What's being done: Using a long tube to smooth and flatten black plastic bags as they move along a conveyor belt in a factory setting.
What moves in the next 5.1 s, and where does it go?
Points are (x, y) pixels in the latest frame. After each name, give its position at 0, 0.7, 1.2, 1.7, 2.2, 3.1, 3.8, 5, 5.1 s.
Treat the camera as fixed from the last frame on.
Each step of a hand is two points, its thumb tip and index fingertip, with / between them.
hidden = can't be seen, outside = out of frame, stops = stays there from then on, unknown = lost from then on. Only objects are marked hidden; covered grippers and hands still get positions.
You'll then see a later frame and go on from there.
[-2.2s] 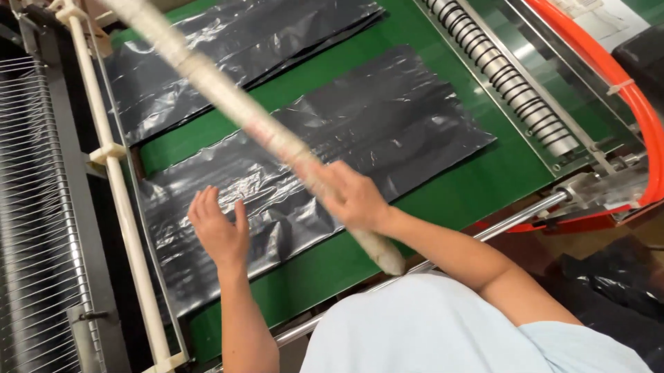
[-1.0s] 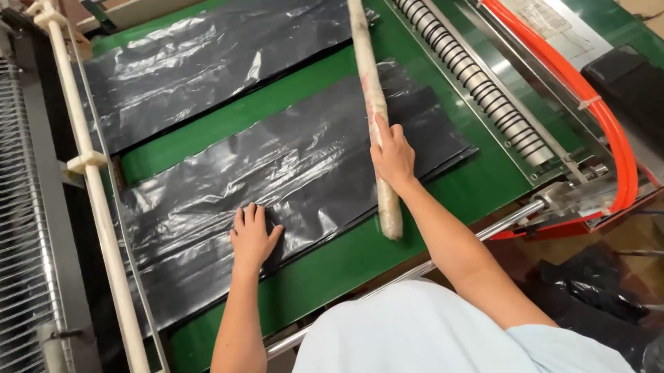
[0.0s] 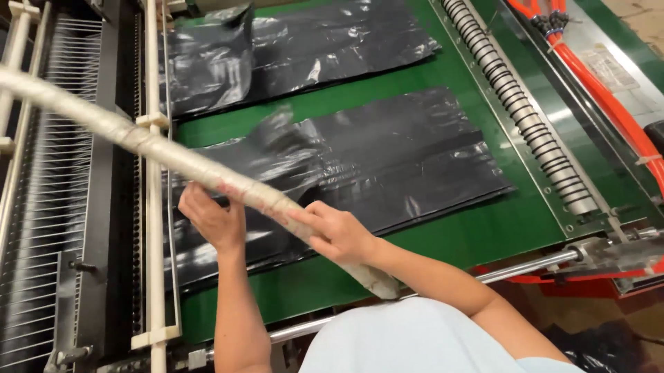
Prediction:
long white tape-wrapped tube: (197, 168) (411, 116) (277, 113) (241, 156) (406, 121) (207, 169) (406, 114) (217, 169) (247, 151)
left hand: (227, 187)/(201, 182) (300, 219)/(286, 200) (254, 190)/(237, 174) (234, 190)/(217, 180) (302, 218)/(289, 197) (240, 195)/(221, 187) (294, 218)/(282, 196) (242, 190)/(222, 186) (249, 194)/(233, 186)
right hand: (311, 236)/(288, 212) (414, 168)/(419, 144) (353, 206)/(341, 177) (320, 223)/(305, 198) (409, 171)/(414, 143) (314, 236)/(293, 212) (415, 166)/(419, 141) (326, 238)/(308, 219) (332, 220)/(320, 198)

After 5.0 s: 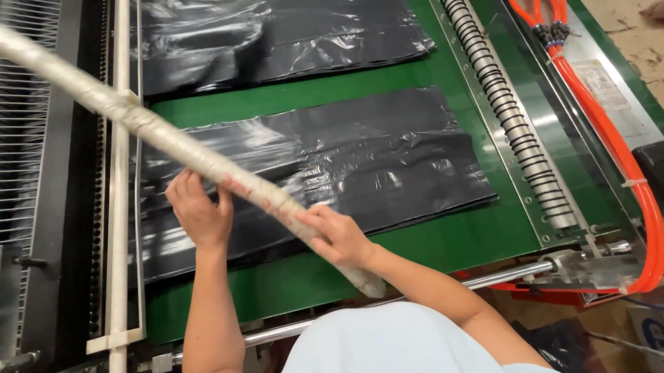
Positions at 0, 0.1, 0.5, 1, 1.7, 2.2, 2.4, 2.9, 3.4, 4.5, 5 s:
long white tape-wrapped tube: (197, 157) (232, 139) (403, 114) (400, 109) (207, 147) (410, 106) (413, 104) (396, 96) (191, 175) (213, 153) (207, 154)
left hand: (224, 181)/(201, 175) (232, 185)/(214, 176) (282, 214)/(268, 194) (280, 208)/(268, 186) (224, 181)/(198, 165) (283, 217)/(270, 191) (290, 224)/(278, 196) (274, 201)/(263, 177) (223, 186)/(197, 172) (248, 186)/(220, 171) (245, 190)/(220, 174)
right hand: (313, 238)/(296, 217) (320, 218)/(309, 194) (409, 164)/(415, 142) (406, 165)/(411, 134) (316, 232)/(297, 211) (409, 162)/(416, 139) (407, 160)/(415, 133) (393, 164)/(398, 136) (330, 236)/(305, 225) (321, 241)/(305, 209) (327, 240)/(307, 214)

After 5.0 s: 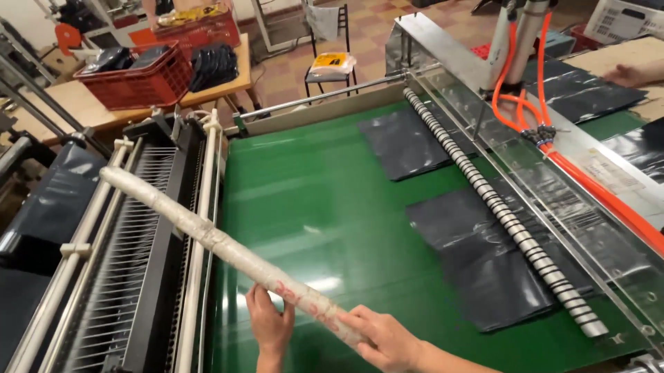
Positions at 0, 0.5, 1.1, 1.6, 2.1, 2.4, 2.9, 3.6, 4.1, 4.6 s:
long white tape-wrapped tube: (254, 267) (238, 277) (412, 219) (440, 203) (415, 211) (368, 220) (263, 256) (419, 208) (391, 214) (261, 260)
left hand: (287, 295)/(266, 282) (261, 296)/(243, 293) (344, 325)/(335, 302) (354, 350)/(352, 321) (363, 347)/(367, 340) (362, 347)/(367, 343) (281, 291)/(276, 292) (335, 337)/(323, 299) (350, 333)/(344, 309) (273, 290)/(253, 280)
right hand: (360, 343)/(338, 316) (341, 363)/(319, 335) (423, 260)/(423, 238) (445, 252)/(451, 225) (428, 249)/(428, 221) (398, 272)/(393, 242) (348, 330)/(333, 302) (429, 255)/(430, 229) (408, 260)/(406, 233) (348, 328)/(330, 303)

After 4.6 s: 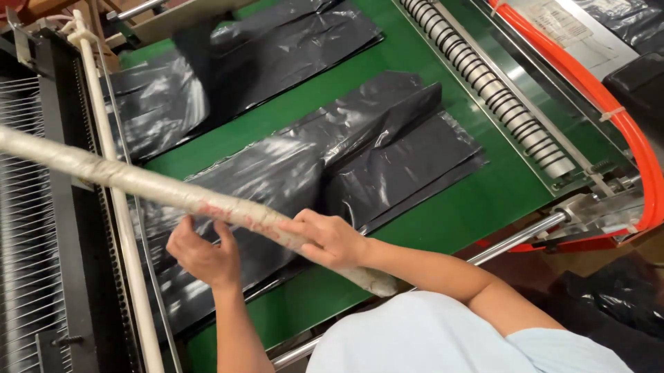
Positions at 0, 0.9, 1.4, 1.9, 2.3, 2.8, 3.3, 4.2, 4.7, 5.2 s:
long white tape-wrapped tube: (187, 197) (361, 107) (186, 189) (300, 136) (365, 108) (230, 146) (199, 195) (342, 95) (172, 264) (264, 141)
left hand: (218, 222)/(190, 218) (288, 242)/(269, 220) (208, 224)/(178, 219) (244, 228)/(218, 215) (279, 236)/(258, 219) (232, 220)/(201, 207) (228, 223)/(199, 211) (277, 230)/(256, 210) (212, 219)/(171, 217) (255, 223)/(229, 210)
right hand: (303, 243)/(279, 224) (371, 159)/(372, 130) (307, 250)/(285, 231) (338, 184)/(335, 169) (379, 158)/(378, 133) (315, 222)/(300, 198) (305, 243)/(284, 219) (357, 158)/(357, 130) (304, 279)/(281, 269) (326, 196)/(324, 182)

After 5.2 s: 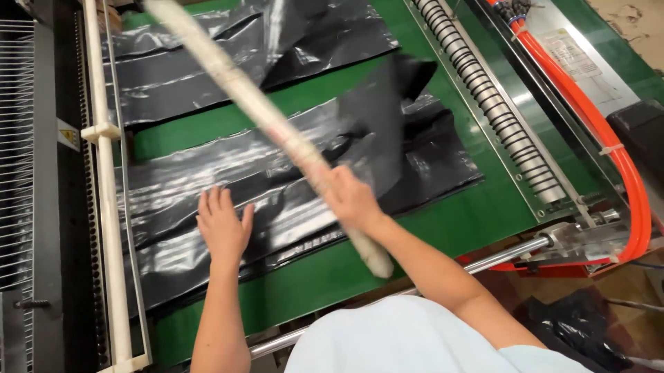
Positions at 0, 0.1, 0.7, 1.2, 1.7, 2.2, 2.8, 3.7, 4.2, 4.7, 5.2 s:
long white tape-wrapped tube: (275, 126) (334, 122) (377, 107) (176, 195) (331, 140) (380, 108) (194, 149) (363, 100) (346, 113) (187, 216) (383, 128)
left hand: (250, 209)/(226, 192) (261, 214)/(238, 196) (265, 221)/(246, 198) (201, 200)/(148, 198) (252, 209)/(227, 190) (283, 228)/(266, 205) (229, 199)/(201, 183) (271, 218)/(255, 202) (254, 204)/(233, 188) (210, 199)/(182, 189) (281, 224)/(266, 199)
right hand: (329, 192)/(329, 177) (354, 170)/(350, 148) (381, 157)/(384, 130) (306, 249)/(280, 230) (345, 178)/(343, 151) (380, 158)/(383, 133) (312, 231)/(294, 212) (371, 159)/(373, 130) (358, 167)/(358, 140) (302, 252)/(279, 241) (384, 157)/(385, 134)

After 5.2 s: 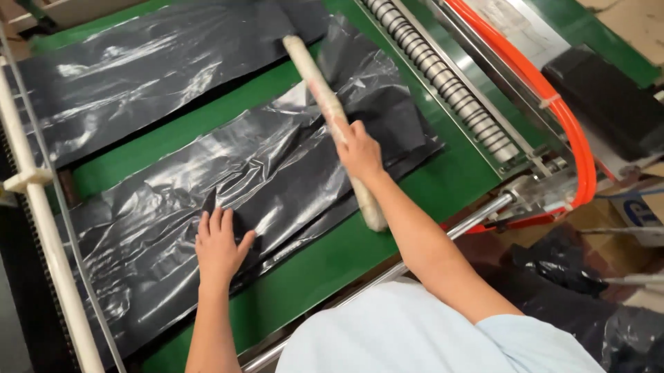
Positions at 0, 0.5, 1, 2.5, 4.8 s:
long white tape-wrapped tube: (334, 116) (341, 91) (140, 175) (163, 141) (285, 155)
left hand: (251, 235)/(229, 212) (251, 235)/(234, 217) (157, 234)/(134, 232) (187, 227)/(151, 216) (239, 239)/(233, 236)
right hand: (341, 145)/(337, 122) (358, 138)/(355, 112) (280, 230)/(256, 209) (280, 212)/(260, 187) (308, 172)/(294, 165)

